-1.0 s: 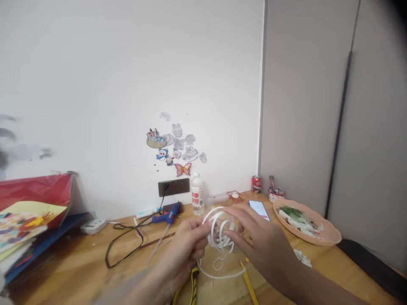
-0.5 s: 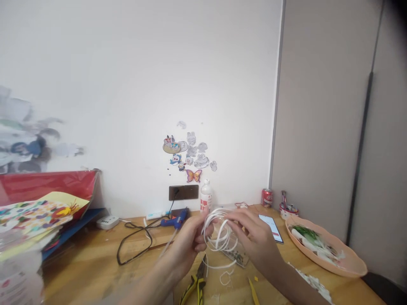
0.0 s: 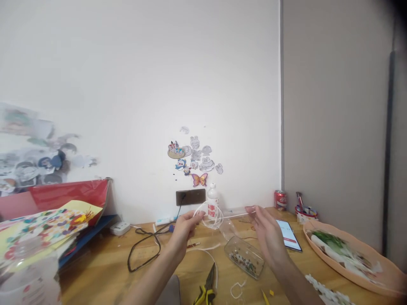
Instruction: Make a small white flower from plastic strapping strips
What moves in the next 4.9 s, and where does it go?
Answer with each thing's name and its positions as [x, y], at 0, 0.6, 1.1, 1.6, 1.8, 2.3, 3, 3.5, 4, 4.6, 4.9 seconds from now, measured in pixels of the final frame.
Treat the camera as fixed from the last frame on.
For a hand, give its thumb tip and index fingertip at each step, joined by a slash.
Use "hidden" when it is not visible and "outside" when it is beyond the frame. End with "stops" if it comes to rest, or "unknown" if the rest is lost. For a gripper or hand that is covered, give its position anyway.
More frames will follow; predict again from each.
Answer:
long white strapping strip: [212, 215] [225, 217] [239, 222] [221, 206] [219, 211] [219, 224] [212, 230] [217, 227] [218, 217] [217, 211] [215, 210]
left hand: [201, 212]/[204, 209] [177, 205]/[180, 203] [151, 204]/[153, 202] [165, 197]/[169, 193] [192, 206]/[196, 202] [217, 229]/[215, 228] [214, 241]/[203, 245] [213, 242]/[207, 246] [202, 218]/[207, 221] [183, 203]/[190, 200] [168, 196]/[175, 193]

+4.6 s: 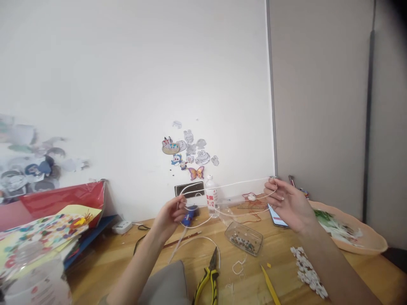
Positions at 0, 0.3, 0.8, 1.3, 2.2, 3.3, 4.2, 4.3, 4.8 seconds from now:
long white strapping strip: [215, 199] [213, 198] [181, 195] [201, 204] [207, 207] [210, 224] [193, 240] [202, 244] [198, 245]
left hand: [182, 195]/[188, 192] [166, 190]/[173, 187] [151, 187]/[158, 182] [170, 189]/[174, 196] [205, 208]/[208, 207] [202, 216]/[208, 213] [194, 201]/[200, 199] [194, 199]/[199, 198] [198, 203]/[203, 203]
right hand: [272, 177]/[266, 181] [272, 180]/[269, 182] [284, 176]/[283, 169] [229, 199]/[216, 208] [220, 216]/[209, 201] [218, 219]/[216, 225] [249, 193]/[267, 164] [240, 230]/[230, 208] [206, 221]/[197, 218]

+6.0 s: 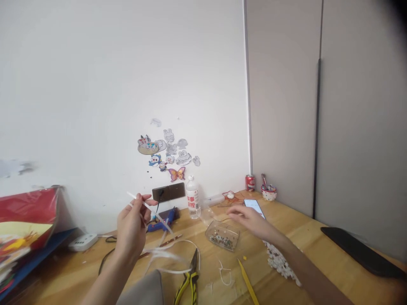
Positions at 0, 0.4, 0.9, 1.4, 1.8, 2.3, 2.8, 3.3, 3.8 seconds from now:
long white strapping strip: [165, 239] [164, 241] [165, 243] [165, 247] [163, 245] [160, 248] [165, 245] [164, 249] [161, 249]
pile of small white flowers: [279, 261] [281, 257] [278, 259] [273, 252] [230, 224] [221, 234] stops
left hand: [142, 193]/[150, 195] [152, 195]/[157, 198] [154, 198]/[158, 200] [157, 198]/[161, 201] [157, 199]/[159, 202] [153, 198]/[158, 201] [157, 201]/[162, 203] [157, 200]/[161, 203] [153, 201]/[158, 204]
right hand: [229, 216]/[226, 214] [290, 268]/[281, 239] [270, 255]/[263, 243] [263, 244]/[261, 238] [223, 221]/[222, 217] [254, 224]/[249, 216] [244, 258]/[238, 245] [244, 240]/[243, 234] [217, 219]/[216, 216]

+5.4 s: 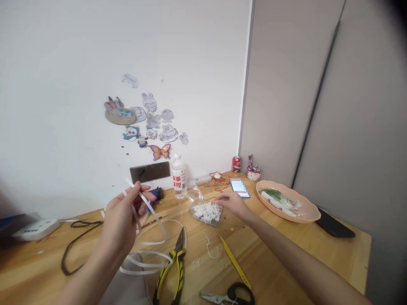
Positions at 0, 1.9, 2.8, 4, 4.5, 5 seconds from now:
long white strapping strip: [150, 239] [157, 215] [191, 200] [208, 175] [234, 149] [250, 151]
short curved white strip: [172, 220] [172, 220] [172, 220] [172, 220] [172, 220] [160, 221]
pile of small white flowers: [207, 212] outside hidden hidden hidden hidden
clear plastic box: [207, 213] outside hidden hidden hidden hidden
left hand: [144, 184]/[148, 188] [155, 189]/[158, 193] [187, 211]/[185, 231] [116, 200]/[117, 195] [172, 222]/[173, 218] [194, 243]/[196, 236]
right hand: [216, 203]/[215, 200] outside [209, 170]/[204, 176] unknown

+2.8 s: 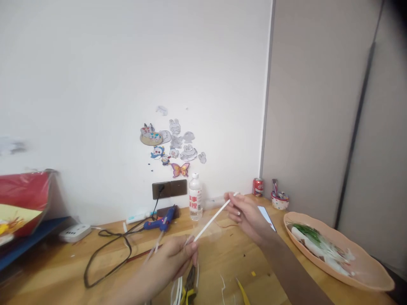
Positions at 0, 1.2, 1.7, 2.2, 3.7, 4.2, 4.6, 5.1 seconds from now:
long white strapping strip: [205, 228] [224, 197] [253, 173] [272, 177] [216, 220] [220, 220] [226, 220] [229, 220]
short curved white strip: [185, 245] [185, 245] [185, 245] [173, 243] hidden [189, 242] stops
left hand: [200, 240]/[197, 264] [136, 215]/[138, 210] [185, 248]/[186, 243] [207, 279]/[209, 270] [212, 195]/[212, 192] [220, 200]/[221, 208] [224, 206]/[225, 206] [225, 206]/[230, 209]

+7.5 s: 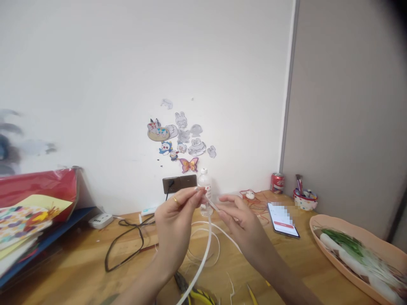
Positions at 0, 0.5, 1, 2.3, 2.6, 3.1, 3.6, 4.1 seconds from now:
long white strapping strip: [211, 227] [214, 226] [217, 225] [225, 197] [226, 197] [224, 197] [230, 191] [233, 248]
left hand: [201, 194]/[203, 191] [193, 194]/[195, 191] [191, 191]/[192, 188] [151, 170]/[149, 164] [148, 170]/[147, 165] [142, 170]/[145, 166] [163, 174]/[164, 171] [234, 225]/[241, 222]
right hand: [219, 210]/[209, 207] [216, 212]/[199, 213] [215, 212]/[206, 221] unknown

